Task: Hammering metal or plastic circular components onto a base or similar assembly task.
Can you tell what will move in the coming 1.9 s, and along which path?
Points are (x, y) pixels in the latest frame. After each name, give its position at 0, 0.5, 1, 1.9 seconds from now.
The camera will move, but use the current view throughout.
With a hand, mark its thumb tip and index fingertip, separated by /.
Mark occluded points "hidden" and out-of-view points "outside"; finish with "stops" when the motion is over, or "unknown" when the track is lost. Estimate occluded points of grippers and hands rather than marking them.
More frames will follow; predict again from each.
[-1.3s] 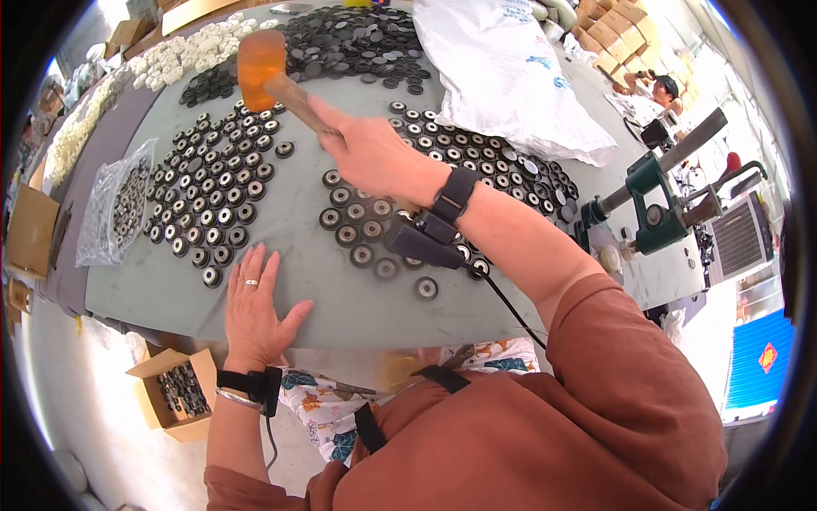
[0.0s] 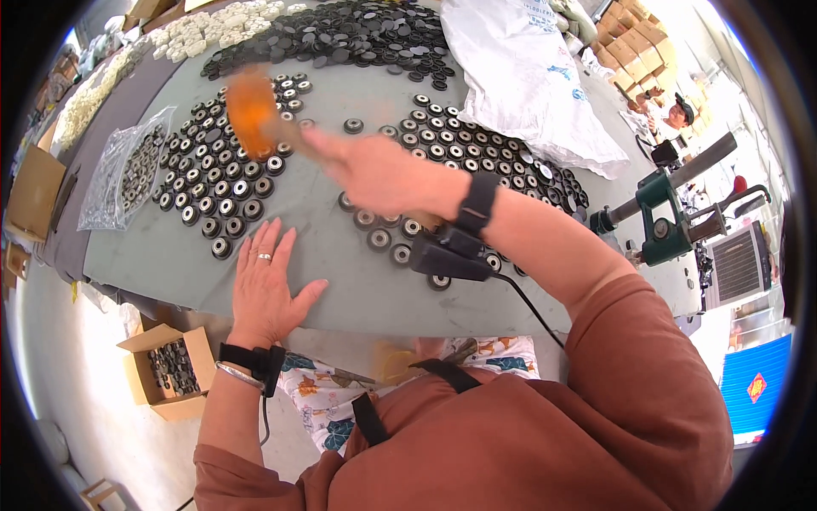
orange-headed mallet with wooden handle: (278, 129) (276, 163) (255, 179) (225, 204)
left hand: (319, 282)/(289, 232) (321, 283)/(291, 231) (319, 285)/(293, 236) (310, 286)/(291, 249)
right hand: (333, 172)/(315, 132) (330, 199)/(305, 164) (322, 205)/(287, 173) (298, 235)/(262, 193)

